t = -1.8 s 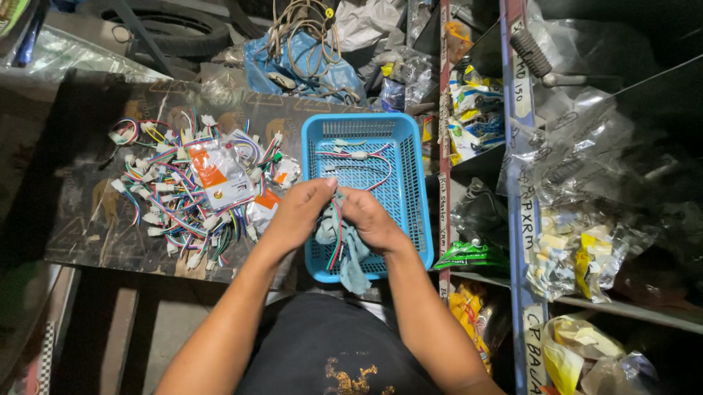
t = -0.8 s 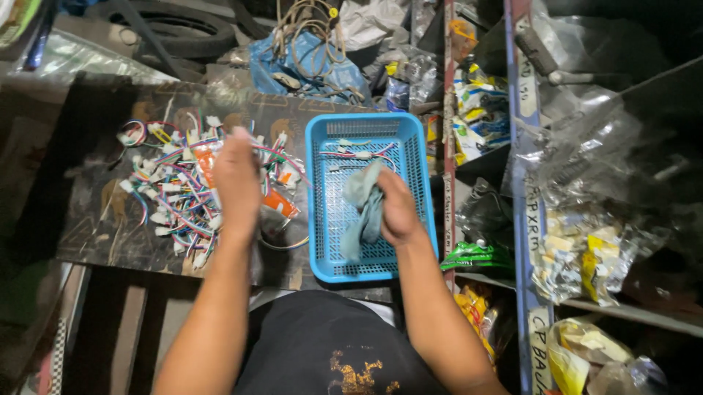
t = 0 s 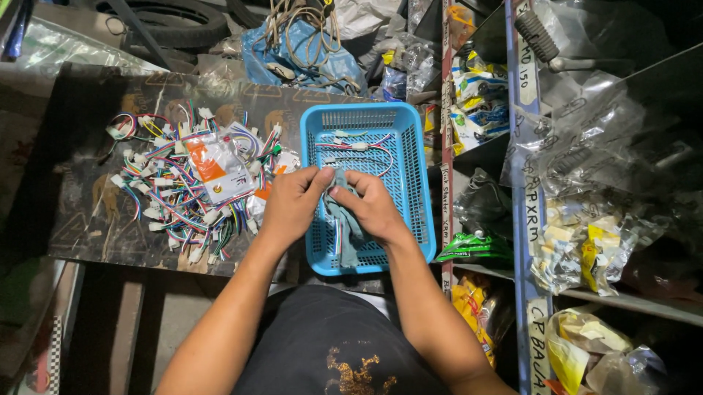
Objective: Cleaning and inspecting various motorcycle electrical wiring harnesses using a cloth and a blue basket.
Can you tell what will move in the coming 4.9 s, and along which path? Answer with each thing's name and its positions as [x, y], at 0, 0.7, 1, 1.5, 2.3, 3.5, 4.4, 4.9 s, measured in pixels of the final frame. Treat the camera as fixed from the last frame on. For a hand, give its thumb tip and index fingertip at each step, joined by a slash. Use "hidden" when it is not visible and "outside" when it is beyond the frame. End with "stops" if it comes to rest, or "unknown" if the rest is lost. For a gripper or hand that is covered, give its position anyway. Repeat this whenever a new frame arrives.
grey-blue cloth: [345, 219] [343, 218] [335, 195] [335, 228] [346, 244] [357, 225] [306, 219] [217, 240]
multicolored wire harness with white plugs: [335, 228] [325, 225] [329, 192] [326, 227] [330, 213] [349, 190] [245, 203] [184, 204]
left hand: [330, 172]/[317, 192] [335, 177]/[317, 193] [326, 172]/[312, 196] [329, 189]/[310, 198] [332, 200]/[320, 203] [345, 192]/[340, 191] [252, 202]/[250, 200] [175, 205]/[169, 200]
right hand: [332, 192]/[324, 185] [329, 196]/[329, 181] [325, 199]/[335, 190] [327, 205]/[320, 197] [327, 217]/[318, 208] [369, 184]/[358, 182] [314, 177]/[304, 194] [204, 215]/[200, 201]

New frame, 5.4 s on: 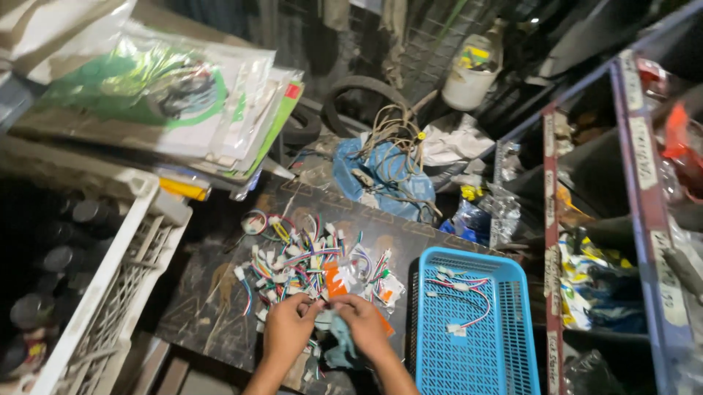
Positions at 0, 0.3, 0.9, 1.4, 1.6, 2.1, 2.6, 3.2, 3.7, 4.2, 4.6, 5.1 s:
grey-blue cloth: [339, 337] [382, 329] [451, 353] [500, 329] [497, 332] [505, 339] [508, 329] [495, 325] [509, 365] [499, 347] [499, 366] [487, 363]
multicolored wire harness with white plugs: [316, 306] [349, 293] [433, 300] [472, 339] [489, 318] [502, 315] [498, 318] [489, 316] [499, 344] [487, 340] [484, 342] [434, 298]
left hand: [320, 303]/[310, 308] [354, 300]/[342, 296] [430, 284]/[429, 286] [482, 325]/[470, 317] [493, 327]/[484, 322] [507, 330]/[496, 333] [506, 313]/[496, 312] [500, 317]/[489, 304] [505, 319]/[503, 317] [502, 308]/[499, 304] [498, 313]/[500, 311] [399, 252]/[400, 245]
right hand: [338, 306]/[333, 302] [403, 294]/[390, 288] [446, 327]/[435, 319] [525, 303]/[503, 298] [509, 309]/[490, 302] [506, 310]/[494, 313] [500, 318]/[500, 325] [486, 327]/[486, 321] [505, 328]/[493, 330] [505, 310]/[485, 308] [493, 323]/[482, 329] [478, 359]/[474, 358]

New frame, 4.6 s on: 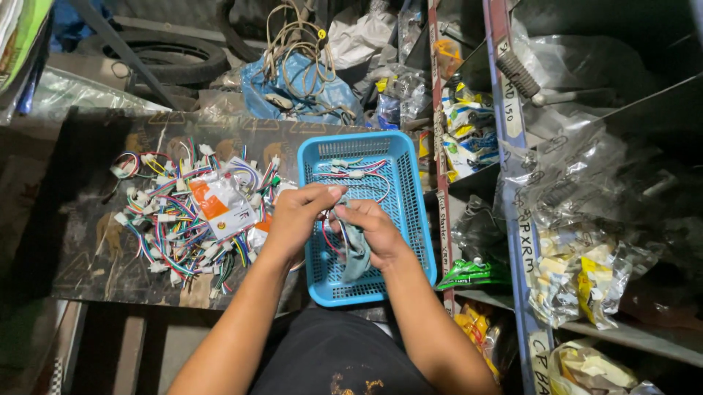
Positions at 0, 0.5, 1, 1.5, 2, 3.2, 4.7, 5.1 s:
grey-blue cloth: [354, 248] [324, 245] [331, 244] [335, 256] [360, 225] [351, 236] [396, 222] [383, 223]
multicolored wire harness with white plugs: [332, 227] [263, 193] [280, 208] [305, 201] [335, 237] [325, 248] [358, 169] [358, 169]
left hand: [335, 193]/[346, 192] [219, 154]/[231, 148] [248, 157]/[264, 153] [287, 171]/[308, 160] [322, 182]/[348, 176] [333, 202]/[336, 191] [318, 192]/[301, 173] [308, 215]/[314, 213]
right hand: [341, 206]/[335, 216] [308, 243]/[312, 245] [319, 244]/[317, 237] [316, 241]/[317, 236] [356, 192]/[350, 199] [339, 210]/[332, 221] [412, 175]/[403, 177] [390, 190]/[383, 189]

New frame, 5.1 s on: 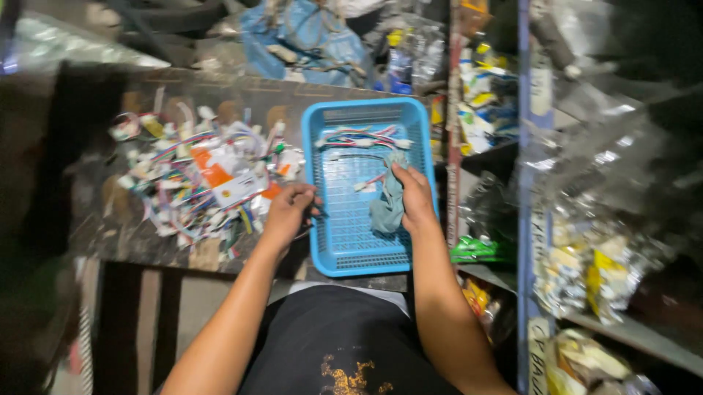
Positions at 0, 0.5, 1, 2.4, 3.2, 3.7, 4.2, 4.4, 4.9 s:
grey-blue cloth: [388, 201] [303, 206] [226, 225] [365, 212] [381, 215] [373, 203] [372, 194] [373, 184] [373, 172]
multicolored wire harness with single white plug: hidden hidden [190, 206] [368, 235] [324, 174] [363, 169] [403, 151] [379, 167] [384, 134]
left hand: [309, 193]/[315, 191] [222, 217]/[230, 216] [194, 218]/[181, 208] [334, 205]/[329, 192] [280, 140]/[284, 146] [336, 159]/[339, 158] [360, 169]/[373, 160] [365, 172]/[374, 158] [362, 169]/[364, 160]
right hand: [395, 167]/[388, 165] [297, 177]/[288, 180] [215, 196]/[211, 198] [367, 191]/[361, 191] [368, 207]/[370, 205] [403, 166]/[387, 162] [382, 173]/[386, 171] [372, 172]/[372, 171] [379, 172]/[369, 161]

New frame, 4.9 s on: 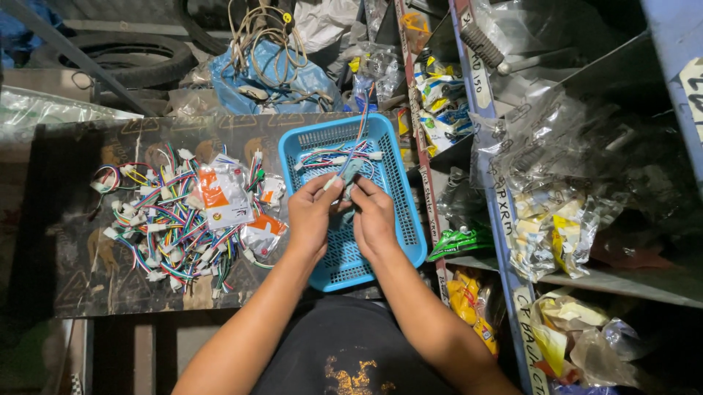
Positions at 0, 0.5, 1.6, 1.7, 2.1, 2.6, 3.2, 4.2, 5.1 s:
grey-blue cloth: [349, 184] [340, 222] [336, 230] [352, 208] [402, 192] [357, 234] [365, 245] [376, 248] [346, 238]
multicolored wire harness with single white plug: [355, 148] [352, 156] [345, 153] [359, 159] [378, 229] [342, 237] [348, 243] [361, 247] [331, 235]
left hand: [338, 183]/[340, 175] [343, 196]/[340, 191] [338, 193]/[340, 190] [345, 199]/[344, 193] [322, 199]/[330, 214] [346, 235]/[340, 230] [329, 244]/[330, 241] [358, 233]/[373, 231] [339, 225]/[344, 234]
right hand: [355, 184]/[345, 175] [351, 183]/[344, 184] [347, 176]/[342, 182] [361, 163]/[353, 167] [440, 154]/[433, 155] [373, 198]/[365, 200] [381, 212]/[372, 214] [378, 218]/[370, 218] [336, 216]/[346, 208]

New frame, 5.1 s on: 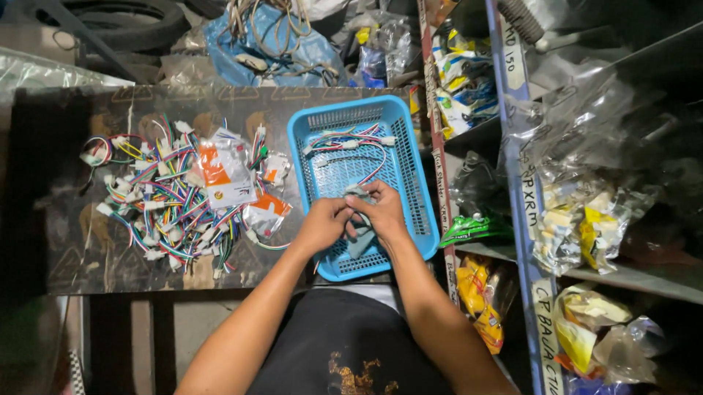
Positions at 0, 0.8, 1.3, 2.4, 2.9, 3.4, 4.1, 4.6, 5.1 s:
grey-blue cloth: [359, 223] [354, 227] [354, 226] [345, 239] [367, 202] [364, 204] [290, 264] [268, 263] [312, 239]
multicolored wire harness with single white plug: [343, 219] [344, 209] [343, 201] [321, 201] [326, 194] [333, 146] stops
curved wire harness with white plug: [270, 245] [270, 245] [270, 245] [270, 245] [270, 245] [270, 245] [256, 246] [255, 235] [264, 192]
left hand: [351, 209]/[356, 219] [346, 206]/[347, 209] [342, 212]/[342, 204] [324, 203]/[320, 200] [323, 201]/[325, 193] [320, 205]/[323, 195] [270, 231]/[273, 227] [253, 235]/[251, 229] [264, 217]/[265, 212]
right hand: [349, 201]/[358, 193] [346, 199]/[348, 189] [359, 187]/[351, 180] [332, 227]/[328, 230] [362, 203]/[366, 193] [360, 204]/[360, 194] [272, 246]/[270, 236] [254, 246]/[253, 239] [315, 193]/[304, 189]

